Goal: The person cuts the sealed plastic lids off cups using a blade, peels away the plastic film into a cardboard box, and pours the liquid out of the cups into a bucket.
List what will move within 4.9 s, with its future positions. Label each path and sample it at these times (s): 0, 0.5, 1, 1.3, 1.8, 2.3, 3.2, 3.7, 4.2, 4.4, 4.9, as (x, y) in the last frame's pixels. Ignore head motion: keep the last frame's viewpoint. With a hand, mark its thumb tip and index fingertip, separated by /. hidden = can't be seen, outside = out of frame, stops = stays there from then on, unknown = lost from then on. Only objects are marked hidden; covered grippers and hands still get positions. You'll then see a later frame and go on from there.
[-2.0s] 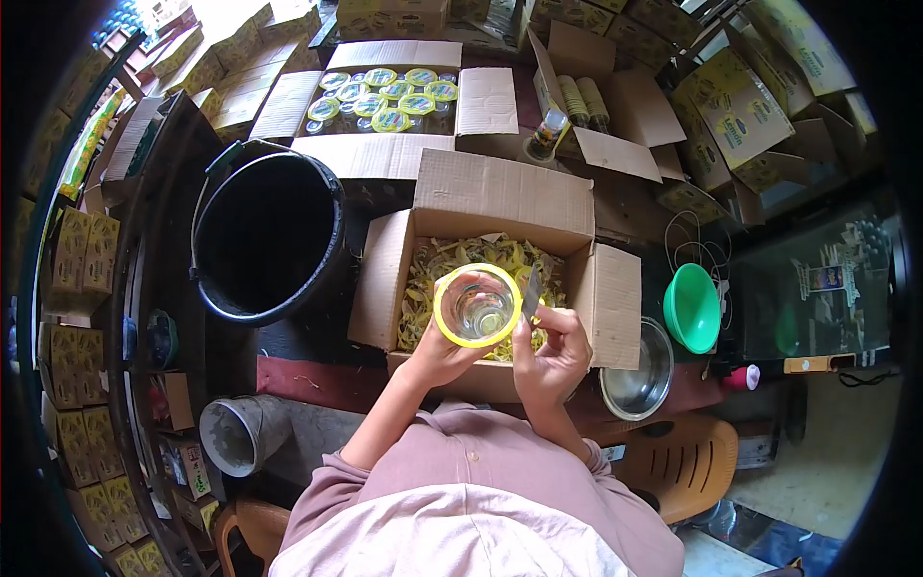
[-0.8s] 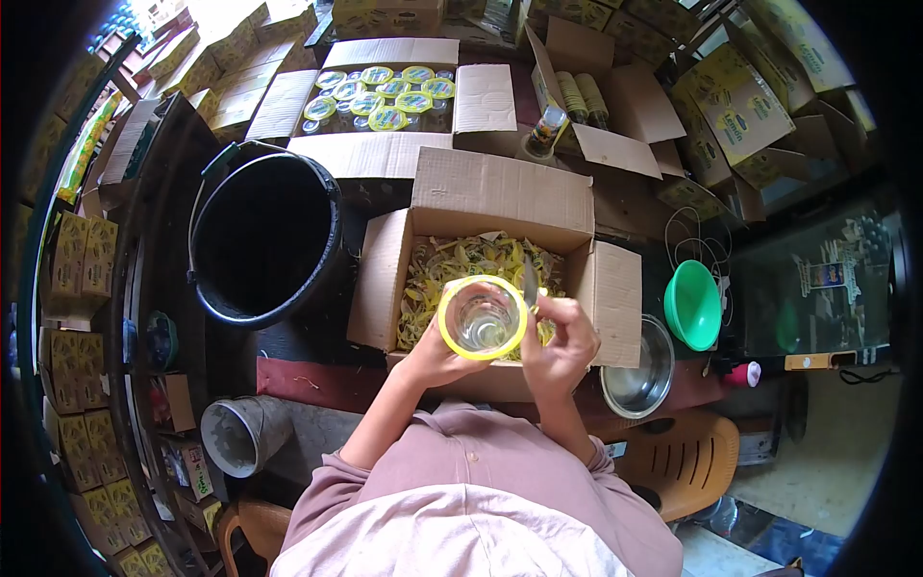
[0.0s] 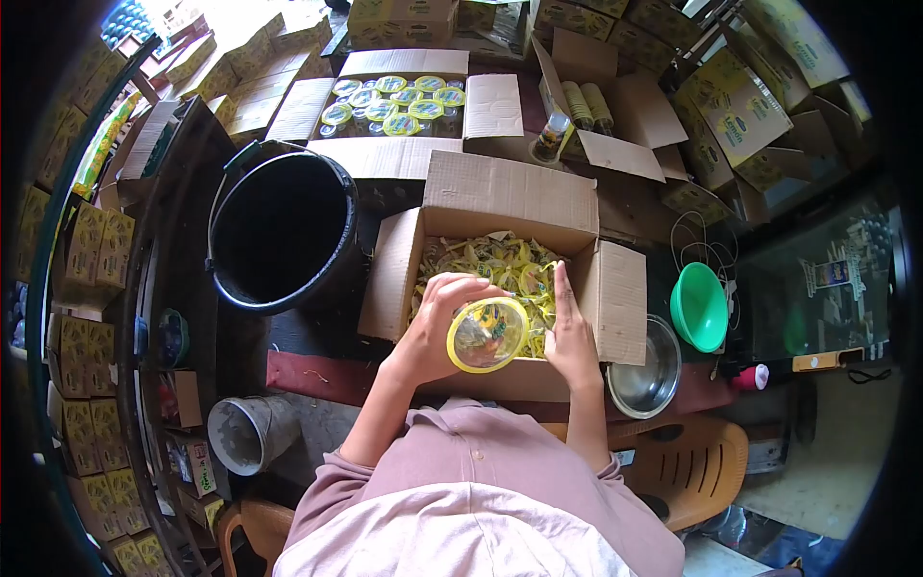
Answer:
clear plastic cup with yellow rim: (486, 335) (398, 277) (301, 234) (278, 227) (501, 104) (558, 121) (560, 139) stops
metal cutter blade: (534, 292) (534, 304) (555, 340) (563, 310) (566, 308) (574, 306) (572, 299) (582, 314) (535, 330) (506, 326) (493, 288)
left hand: (497, 348)/(485, 286) (437, 302)/(394, 244) (269, 243)/(285, 221) (274, 238)/(292, 209) (517, 111)/(488, 106) (545, 118)/(551, 100) (569, 140)/(584, 123) (561, 98)/(583, 65) (310, 214)/(303, 162) (274, 188)/(267, 153) (389, 121)/(381, 103)
right hand: (561, 329)/(561, 265) (564, 344)/(550, 284) (569, 349)/(563, 303) (563, 332)/(578, 283) (570, 330)/(580, 290) (572, 320)/(584, 283) (575, 319)/(582, 285) (580, 334)/(600, 302) (532, 343)/(555, 317) (499, 337)/(524, 314) (484, 302)/(510, 281)

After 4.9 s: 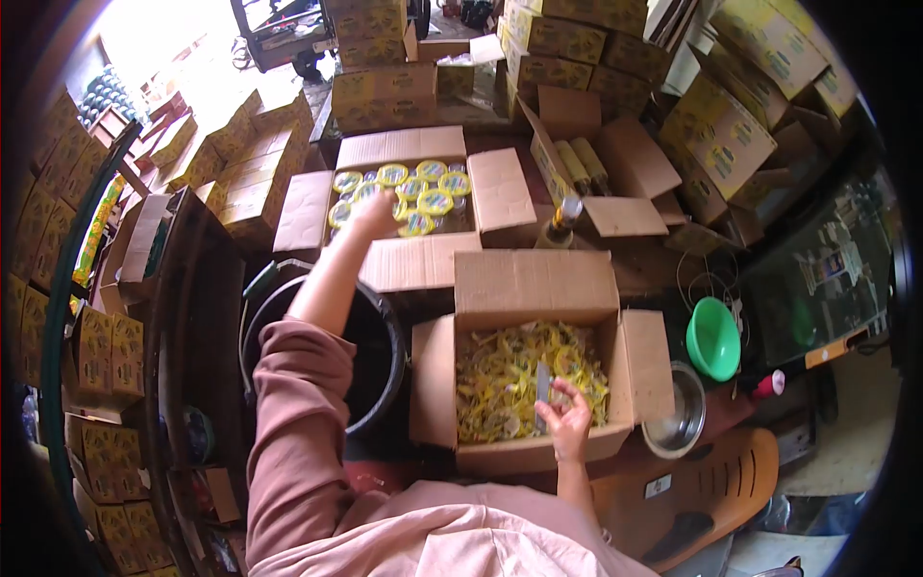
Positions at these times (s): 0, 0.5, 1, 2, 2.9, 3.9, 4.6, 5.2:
plastic lemon drink cup: (415, 225) (416, 225) (400, 197) (324, 379) (338, 396) (325, 384) stops
metal cutter blade: (542, 391) (548, 375) (549, 377) (418, 398) (320, 404) (360, 370) (312, 385) (321, 391)
left hand: (406, 226)/(393, 205) (428, 240)/(412, 205) (412, 201)/(395, 164) (353, 395)/(304, 358) (363, 409)/(326, 367) (354, 394)/(302, 365) stops
right hand: (536, 406)/(555, 381) (542, 385)/(558, 367) (543, 388)/(564, 365) (425, 422)/(428, 392) (353, 405)/(322, 404) (397, 379)/(373, 373) (332, 394)/(317, 382) (351, 407)/(335, 394)

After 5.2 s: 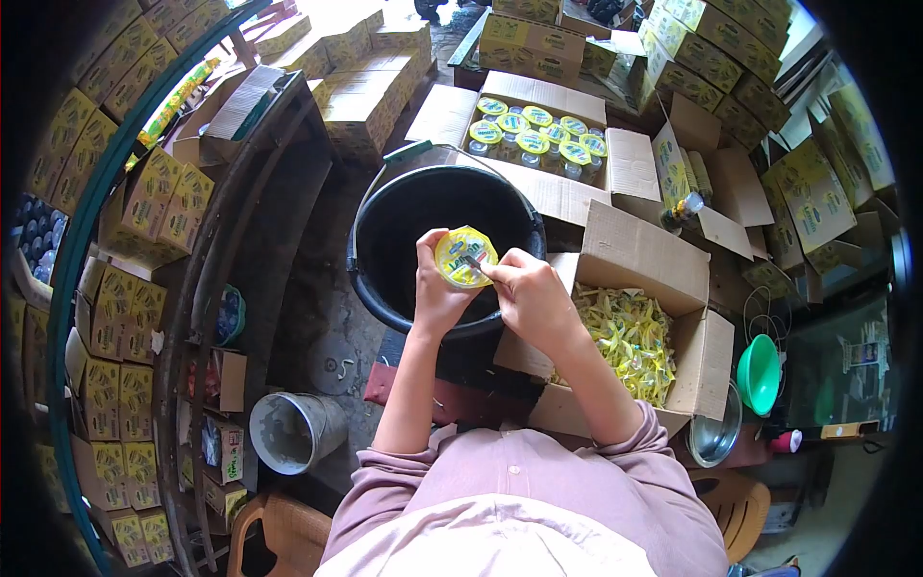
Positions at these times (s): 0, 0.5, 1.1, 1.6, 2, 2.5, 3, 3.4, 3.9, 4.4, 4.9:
plastic lemon drink cup: (464, 260) (463, 259) (412, 284) (414, 259) (446, 258) (423, 246) (397, 276) (407, 279) (417, 283) (414, 287) (450, 261)
metal cutter blade: (475, 264) (485, 273) (555, 323) (558, 325) (560, 325) (566, 327) (580, 322) (606, 313) (632, 312) stops
left hand: (491, 277)/(446, 233) (487, 274)/(445, 231) (449, 286)/(457, 257) (441, 276)/(446, 263) (412, 282)/(447, 253) (416, 270)/(441, 243) (417, 308)/(416, 294) (431, 321)/(421, 299) (436, 310)/(427, 290) (430, 318)/(424, 302) (465, 283)/(464, 213)
right hand: (503, 290)/(489, 271) (514, 295)/(498, 281) (571, 341)/(566, 323) (573, 344)/(569, 324) (575, 345)/(573, 322) (581, 346)/(579, 322) (592, 343)/(592, 320) (612, 331)/(617, 309) (631, 323)/(640, 302) stops

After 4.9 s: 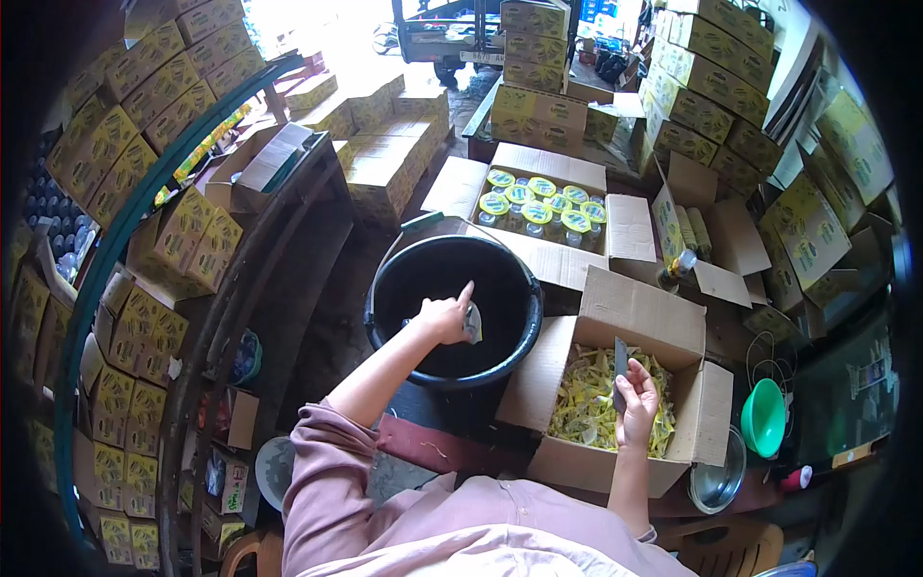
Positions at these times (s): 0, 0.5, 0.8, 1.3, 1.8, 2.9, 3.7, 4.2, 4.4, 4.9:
plastic lemon drink cup: (456, 323) (453, 309) (523, 345) (627, 397) (635, 403) (640, 436) (647, 402) (650, 404) (648, 404) (645, 417)
metal cutter blade: (620, 369) (654, 408) (657, 415) (675, 398) (670, 396) (676, 411) (690, 396) (683, 401) (683, 401) (680, 408)
yellow plastic lid film: hidden hidden hidden (630, 391) (640, 397) (653, 413) (653, 398) (657, 398) (655, 399) (663, 412)
left hand: (469, 343)/(469, 280) (477, 303)/(422, 263) (538, 338)/(517, 307) (634, 423)/(615, 370) (636, 432)/(626, 382) (635, 461)/(661, 423) (646, 428)/(643, 387) (652, 430)/(647, 390) (646, 435)/(649, 390) (640, 453)/(652, 410)
right hand: (619, 378)/(631, 360) (655, 416)/(662, 398) (656, 425)/(661, 407) (693, 405)/(694, 402) (685, 412)/(690, 400) (682, 410)/(692, 391) (694, 398)/(716, 379) (687, 403)/(706, 379) (686, 405)/(703, 380) (684, 410)/(702, 385)

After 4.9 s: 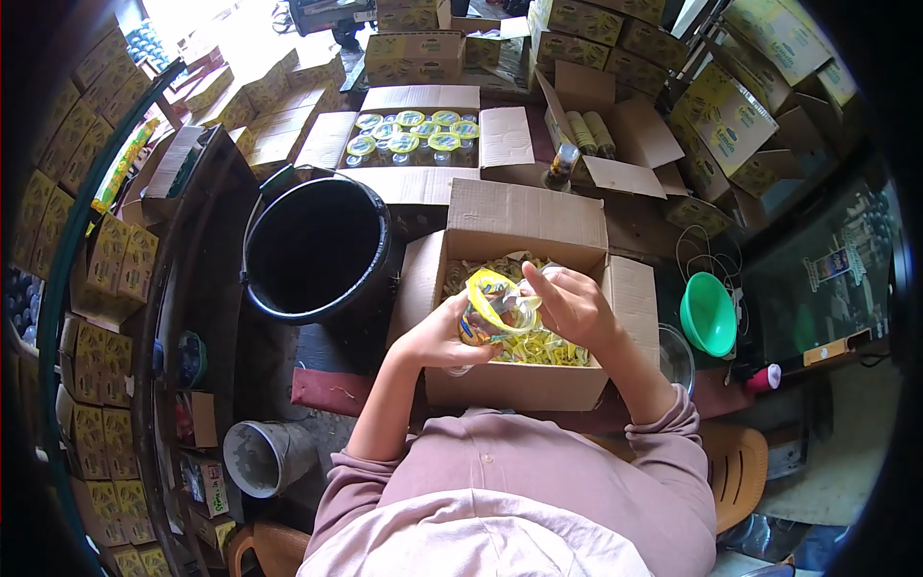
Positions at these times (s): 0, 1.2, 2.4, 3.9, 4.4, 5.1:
plastic lemon drink cup: (493, 312) (496, 286) (498, 331) (457, 268) (470, 279) (472, 280)
metal cutter blade: (516, 291) (508, 275) (521, 269) (506, 265) (515, 256) (518, 261)
yellow plastic lid film: (505, 301) (516, 266) (529, 297) (524, 301) (532, 293) (534, 302)
left hand: (494, 354)/(504, 304) (514, 316)/(503, 269) (462, 329)/(523, 345) (485, 302)/(448, 245) (493, 310)/(459, 252) (499, 314)/(462, 254)
right hand: (535, 296)/(527, 258) (536, 269)/(528, 231) (529, 273)/(537, 269) (501, 284)/(512, 271) (509, 275)/(521, 263) (512, 281)/(522, 272)

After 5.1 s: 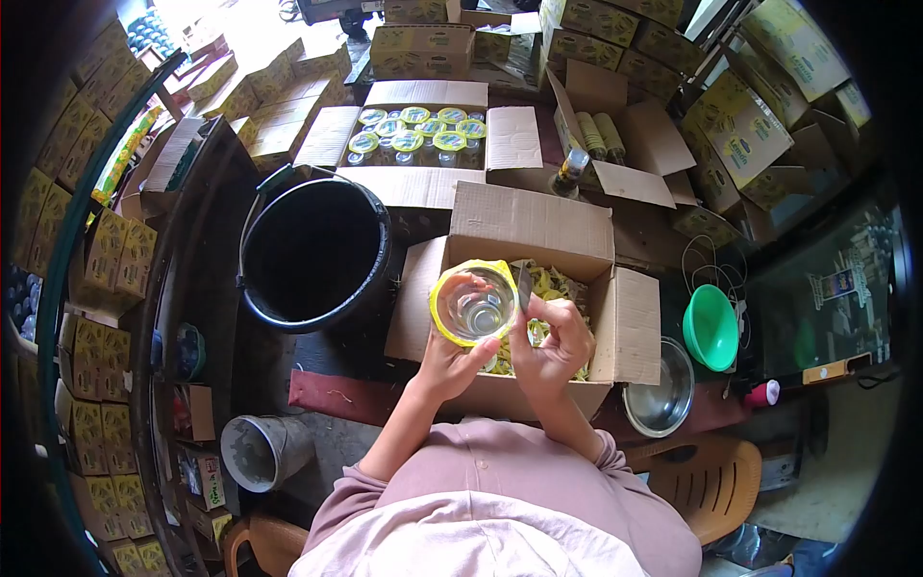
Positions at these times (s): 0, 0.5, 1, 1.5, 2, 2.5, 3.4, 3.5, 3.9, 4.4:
plastic lemon drink cup: (475, 304) (484, 316) (481, 318) (489, 328) (495, 328) (489, 320) (504, 339) (503, 333) (492, 308) (495, 315)
metal cutter blade: (524, 288) (532, 290) (526, 297) (526, 294) (530, 296) (533, 303) (533, 298) (536, 294) (537, 299) (541, 302)
yellow plastic lid film: (538, 332) (548, 333) (553, 339) (556, 336) (559, 335) (556, 342) (558, 337) (559, 336) (554, 344) (556, 345)
left hand: (501, 342)/(465, 276) (507, 357)/(478, 287) (500, 359)/(478, 288) (502, 368)/(489, 298) (511, 384)/(493, 292) (513, 357)/(494, 296) (515, 382)/(510, 313) (513, 370)/(510, 302) (511, 346)/(488, 278) (513, 349)/(495, 290)
right hand: (516, 308)/(527, 301) (526, 312)/(537, 305) (530, 320)/(535, 311) (534, 318)/(537, 307) (532, 319)/(539, 304) (532, 322)/(540, 313) (531, 324)/(540, 313) (532, 321)/(543, 311) stops

